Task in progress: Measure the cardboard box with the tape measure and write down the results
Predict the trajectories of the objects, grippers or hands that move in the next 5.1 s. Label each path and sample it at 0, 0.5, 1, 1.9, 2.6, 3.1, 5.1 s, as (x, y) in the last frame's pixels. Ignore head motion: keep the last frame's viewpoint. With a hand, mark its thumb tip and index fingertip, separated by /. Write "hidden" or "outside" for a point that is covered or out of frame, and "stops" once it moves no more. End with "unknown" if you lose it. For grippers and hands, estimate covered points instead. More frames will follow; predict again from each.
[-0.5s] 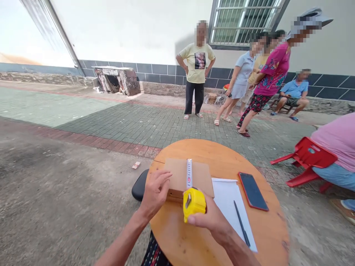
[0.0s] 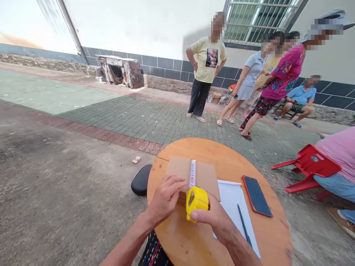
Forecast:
yellow tape measure: (197, 203) (199, 209) (198, 223) (202, 220) (204, 220) (206, 237) (192, 174)
left hand: (177, 187)/(189, 185) (186, 189)/(192, 190) (187, 187)/(192, 188) (190, 198)/(198, 210) (192, 197)/(198, 212) (187, 194)/(193, 195) (168, 203)/(157, 186)
right hand: (190, 214)/(189, 198) (194, 219)/(189, 200) (196, 239)/(190, 209) (210, 226)/(192, 205) (212, 224)/(193, 206) outside/(192, 215) (211, 188)/(213, 178)

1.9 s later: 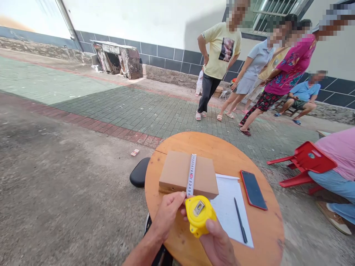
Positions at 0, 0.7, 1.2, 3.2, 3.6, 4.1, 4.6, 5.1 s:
yellow tape measure: (200, 214) (202, 214) (204, 232) (191, 168) stops
black pen: (241, 220) (241, 220) (241, 220) (241, 220) (241, 224) (241, 234) outside outside
left hand: (189, 192)/(196, 203) (191, 191)/(196, 206) (186, 188)/(191, 189) (166, 196)/(155, 179) (163, 203)/(152, 184) outside/(212, 254) outside outside
right hand: (208, 220)/(191, 199) (210, 219)/(191, 200) outside/(190, 209) (210, 183)/(212, 172) (241, 209)/(237, 211) (253, 249)/(249, 250) outside (277, 260)/(266, 252)

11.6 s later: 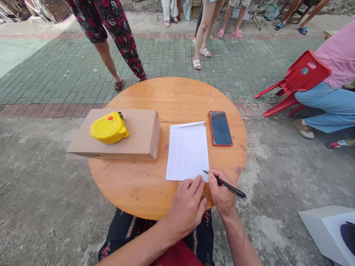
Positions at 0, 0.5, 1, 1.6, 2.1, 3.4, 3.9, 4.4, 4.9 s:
black pen: (225, 184) (230, 186) (227, 184) (228, 185) (228, 182) (191, 160) stops
left hand: (204, 199)/(206, 182) (204, 199)/(206, 182) (204, 198)/(206, 182) (204, 198)/(207, 182) (204, 198)/(208, 183) (168, 201)/(170, 185) (170, 199)/(170, 182) (170, 201)/(170, 182) (165, 208)/(167, 190)
right hand: (212, 173)/(207, 174) (215, 173)/(211, 173) (214, 173)/(209, 174) (214, 174)/(209, 175) (217, 171)/(218, 164) (215, 184)/(210, 175) (214, 183)/(212, 170) (215, 185)/(212, 171) (219, 185)/(218, 172)

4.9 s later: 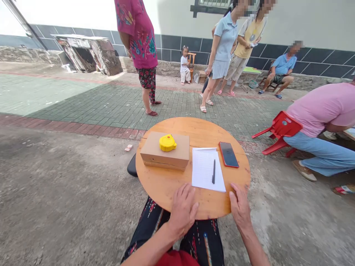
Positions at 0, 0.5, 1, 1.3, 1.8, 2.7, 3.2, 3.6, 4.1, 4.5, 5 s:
brown cardboard box: (166, 151) (166, 151) (164, 155) (167, 172) (165, 165) stops
yellow tape measure: (168, 143) (168, 143) (198, 145) (204, 175) (212, 181) (211, 186) (217, 153) (216, 153) (214, 154) (214, 155) (208, 182)
left hand: (194, 203)/(195, 190) (140, 158)/(138, 151) (140, 160)/(142, 151) (144, 184)/(142, 175) (132, 185)/(129, 177) (120, 169)/(117, 180) (138, 145)/(133, 151) (142, 146)/(137, 151) (145, 145)/(139, 150) (146, 145)/(139, 151) (136, 132)/(135, 138)
right hand: (231, 193)/(229, 184) (170, 150)/(175, 138) (193, 145)/(199, 137) (207, 172)/(203, 165) (222, 180)/(208, 171) (210, 196)/(200, 177) (212, 155)/(210, 149) (211, 155)/(208, 151) (211, 155)/(207, 152) (210, 157)/(207, 153) (202, 189)/(200, 166)

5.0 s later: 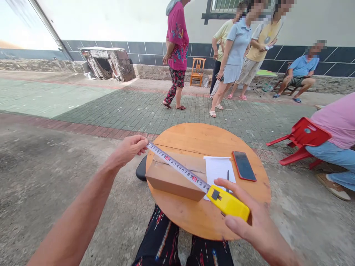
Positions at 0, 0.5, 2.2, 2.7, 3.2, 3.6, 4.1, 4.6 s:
brown cardboard box: (177, 176) (177, 176) (177, 176) (178, 162) (176, 159) (180, 159) stops
yellow tape measure: (229, 204) (157, 241) (174, 255) (177, 223) (180, 199) (182, 185) (179, 182) (180, 186)
left hand: (150, 142)/(148, 147) (179, 152)/(173, 156) (179, 154)/(182, 146) (186, 155)/(191, 153) (184, 139)/(185, 138) (171, 150)/(178, 149) (173, 156)/(180, 157) (172, 157)/(180, 159)
right hand: (224, 214)/(218, 182) (157, 251)/(162, 213) outside/(175, 219) unknown

